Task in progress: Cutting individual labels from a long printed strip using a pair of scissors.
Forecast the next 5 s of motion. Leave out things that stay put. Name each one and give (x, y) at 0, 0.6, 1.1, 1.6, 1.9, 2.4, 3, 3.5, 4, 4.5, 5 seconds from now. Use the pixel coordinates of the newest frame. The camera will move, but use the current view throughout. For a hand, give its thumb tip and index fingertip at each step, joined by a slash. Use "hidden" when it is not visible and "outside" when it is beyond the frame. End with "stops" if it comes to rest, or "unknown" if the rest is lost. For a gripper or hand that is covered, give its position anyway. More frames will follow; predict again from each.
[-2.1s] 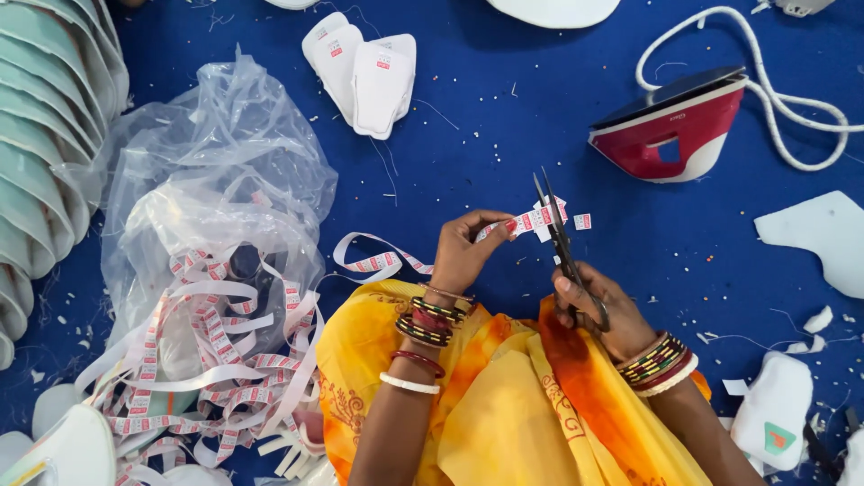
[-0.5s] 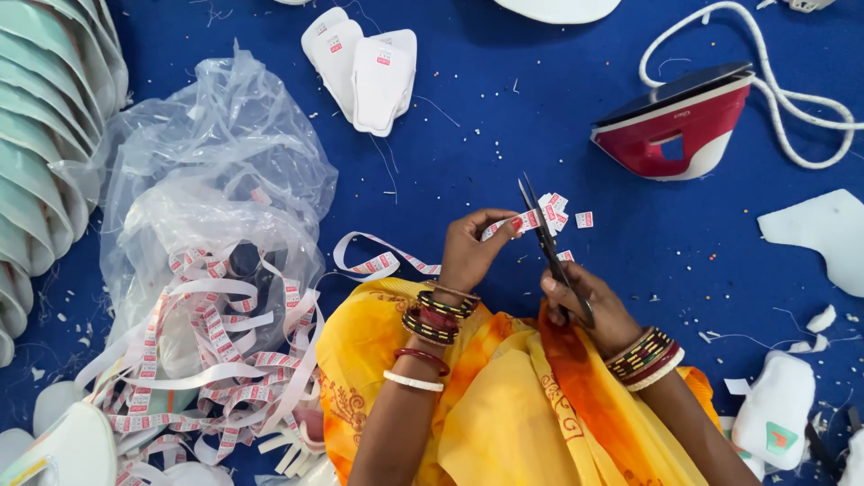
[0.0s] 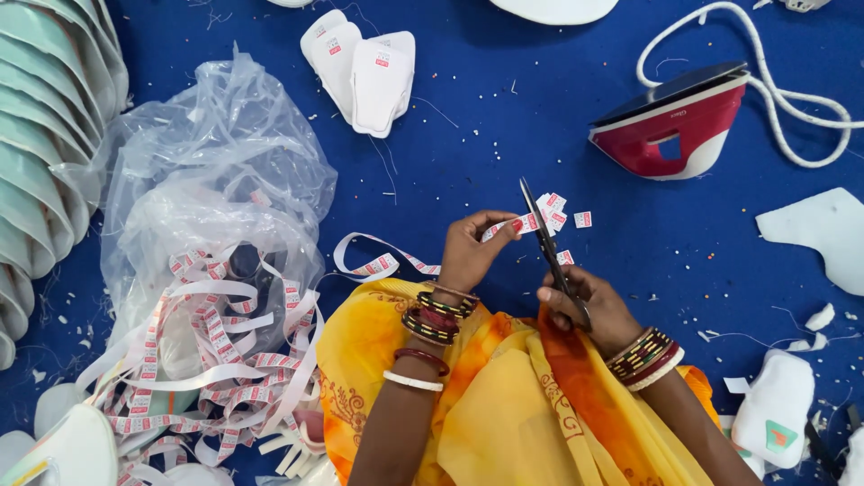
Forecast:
black scissors: (551, 254) (611, 224) (567, 258) (568, 249) (566, 250) (557, 263) (553, 252) (544, 263) (542, 254) (543, 258) (586, 231)
long white label strip with red print: (508, 227) (512, 239) (502, 220) (506, 223) (507, 225) (498, 218) (502, 227) (499, 226) (506, 229) (506, 229) (527, 264)
left hand: (514, 225)/(517, 219) (498, 241)/(500, 232) (489, 223)/(494, 217) (497, 225)/(501, 220) (499, 227)/(501, 222) (491, 221)/(495, 214) (502, 227)/(506, 221) (503, 224)/(507, 218) (512, 228)/(516, 221) (512, 228)/(516, 222) (525, 266)/(529, 258)
right hand: (542, 293)/(544, 289) (586, 257)/(602, 239) (572, 286)/(558, 287) (569, 274)/(559, 278) (561, 286)/(558, 284) (557, 295)/(554, 302) (546, 289)/(548, 289) (541, 295)/(541, 297) (540, 284)/(537, 288) (536, 293)/(537, 294) (563, 270)/(574, 250)

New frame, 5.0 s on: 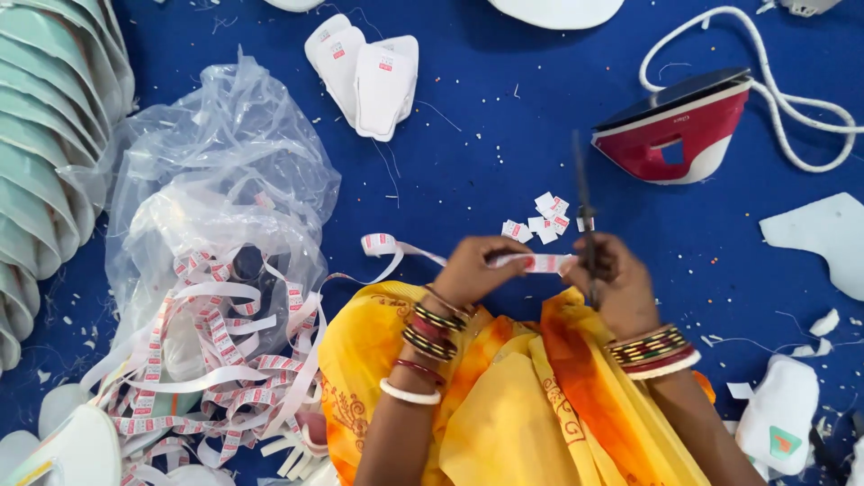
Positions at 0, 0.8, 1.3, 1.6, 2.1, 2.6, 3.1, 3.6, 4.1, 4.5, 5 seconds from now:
black scissors: (589, 229) (566, 250) (567, 248) (567, 248) (566, 245) (569, 259) (549, 250) (549, 250) (545, 264) stops
long white label strip with red print: (529, 263) (510, 225) (510, 226) (510, 226) (512, 224) (507, 219) (508, 224) stops
left hand: (527, 265)/(531, 257) (501, 223)/(503, 218) (501, 224)/(503, 219) (502, 222)/(505, 219) (504, 221)/(506, 217) (498, 218)/(500, 214) (505, 222)/(507, 216) (507, 221)/(509, 217) (507, 222)/(510, 214) (513, 222)/(514, 217) (516, 225)/(518, 220)
right hand: (565, 269)/(577, 249) (558, 279)/(552, 278) (563, 277)/(555, 278) (563, 278)/(555, 277) (560, 279)/(556, 277) (562, 290)/(559, 292) (541, 279)/(543, 282) (541, 283)/(540, 283) (542, 298)/(542, 299) (537, 287)/(535, 287) (536, 300)/(540, 294)

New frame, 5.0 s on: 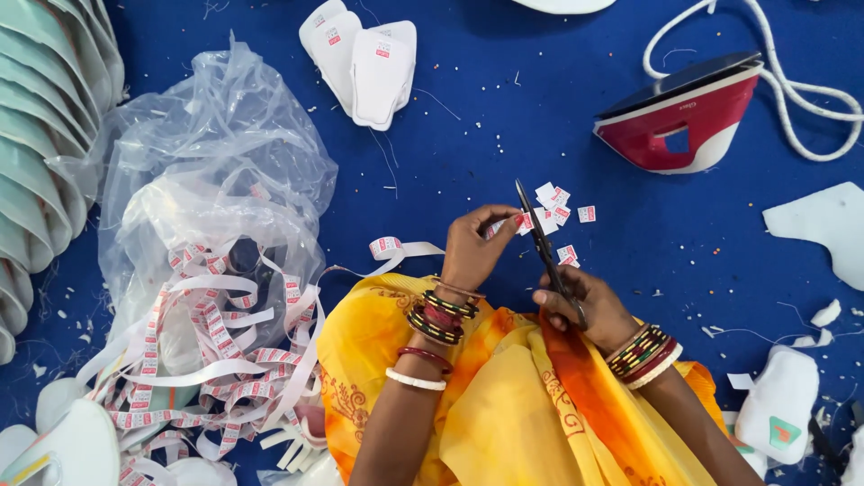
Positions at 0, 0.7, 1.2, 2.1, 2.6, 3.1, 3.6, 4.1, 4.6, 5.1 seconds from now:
black scissors: (545, 252) (584, 258) (551, 247) (555, 247) (554, 248) (557, 258) (544, 252) (545, 254) (603, 246) (618, 289)
long white label strip with red print: (508, 224) (497, 210) (506, 221) (509, 222) (510, 224) (509, 221) (509, 224) (510, 226) (528, 272) (534, 309)
left hand: (517, 219)/(519, 214) (485, 212)/(490, 205) (500, 220)/(504, 214) (505, 221)/(507, 217) (506, 222)/(508, 217) (505, 221)/(509, 217) (514, 222)/(516, 216) (516, 224)/(518, 220) (524, 271)/(528, 266) (582, 261)/(554, 193)
right hand: (537, 294)/(541, 288) (578, 290)/(570, 290) (544, 280)/(542, 279) (549, 281)/(547, 280) (548, 280)/(546, 280) (549, 292)/(550, 292) (539, 287)/(538, 286) (536, 296)/(539, 291) (583, 286)/(594, 266) (599, 335)/(607, 311)

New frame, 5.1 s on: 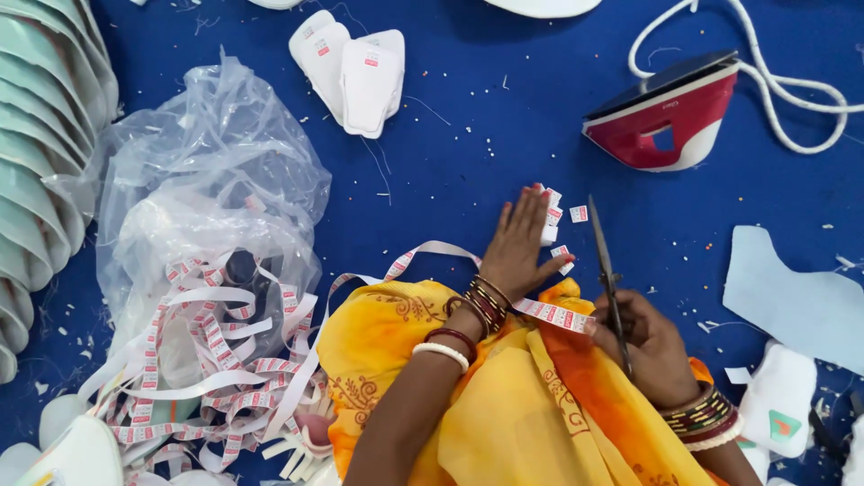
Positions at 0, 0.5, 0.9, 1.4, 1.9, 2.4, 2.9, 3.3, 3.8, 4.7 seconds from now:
black scissors: (609, 283) (597, 287) (600, 283) (601, 277) (606, 223) (592, 279) (593, 279) (586, 255) stops
long white label strip with red print: (527, 306) (527, 307) (537, 306) (533, 306) (530, 253) (525, 233) (524, 232) (528, 236) (525, 229) (519, 223)
small pile of cut labels: (549, 216) (563, 223) (570, 231) (565, 245) stops
left hand: (573, 257)/(543, 191) (582, 265)/(562, 195) (589, 260)/(570, 190) (578, 274)/(600, 240) (526, 252)/(530, 246) (519, 230)/(523, 227) (517, 232)/(520, 227) (523, 234)/(527, 232) (523, 227)/(526, 224) (514, 222)/(518, 217)
right hand: (592, 330)/(599, 306) (584, 331)/(588, 307) (586, 328)/(590, 306) (591, 321)/(597, 295) (593, 256)/(607, 234) (590, 315)/(587, 317) (591, 317)/(591, 318) (582, 288)/(580, 289) (576, 284)/(574, 278) (573, 286)/(573, 285)

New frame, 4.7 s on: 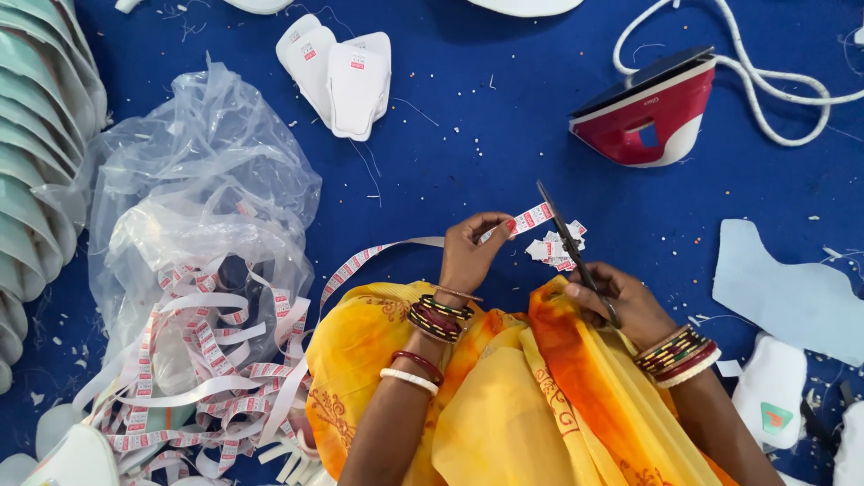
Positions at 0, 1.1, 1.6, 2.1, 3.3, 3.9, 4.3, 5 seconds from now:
black scissors: (574, 254) (549, 243) (555, 248) (589, 236) (549, 236) (539, 250) (535, 240) (581, 209)
long white label strip with red print: (513, 225) (507, 220) (510, 235) (483, 219) (489, 215) (484, 214) (490, 217) (509, 243)
left hand: (507, 224)/(512, 219) (507, 218)/(509, 212) (514, 232)/(517, 226) (480, 218)/(480, 213) (485, 214)/(489, 207) (484, 212)/(485, 206) (491, 214)/(492, 207) (503, 245)/(505, 237)
right hand: (568, 287)/(568, 286) (545, 274)/(543, 270) (551, 286)/(554, 281) (570, 275)/(581, 259) (545, 266)/(545, 271) (535, 280)/(533, 282) (528, 272)/(528, 274) (562, 249)/(574, 227)

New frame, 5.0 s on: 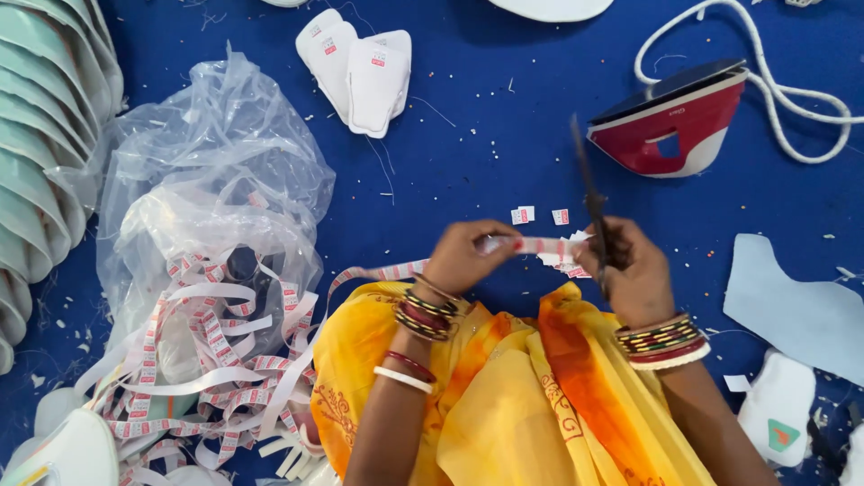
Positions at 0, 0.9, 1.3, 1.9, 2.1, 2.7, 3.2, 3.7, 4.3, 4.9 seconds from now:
black scissors: (597, 213) (554, 235) (557, 234) (546, 250) (554, 238) (546, 243) (548, 246) (534, 248) (536, 254) (664, 271)
long white label strip with red print: (521, 244) (492, 210) (497, 213) (490, 211) (487, 205) (500, 217) (503, 218) (504, 218) (496, 222) (352, 250)
left hand: (516, 246)/(518, 238) (485, 212)/(490, 204) (494, 213)/(497, 206) (489, 211)/(492, 203) (484, 206)/(485, 199) (497, 215)/(502, 209) (500, 216)/(504, 212) (505, 216)/(507, 209) (499, 220)/(497, 214) (524, 246)/(473, 191)
right hand: (575, 253)/(588, 231) (549, 268)/(545, 269) (550, 271)/(549, 269) (545, 281)/(544, 289) (549, 267)/(546, 274) (542, 272)/(536, 276) (539, 288)/(541, 283) (529, 282)/(529, 284) (532, 294)/(537, 288) (658, 310)/(679, 286)

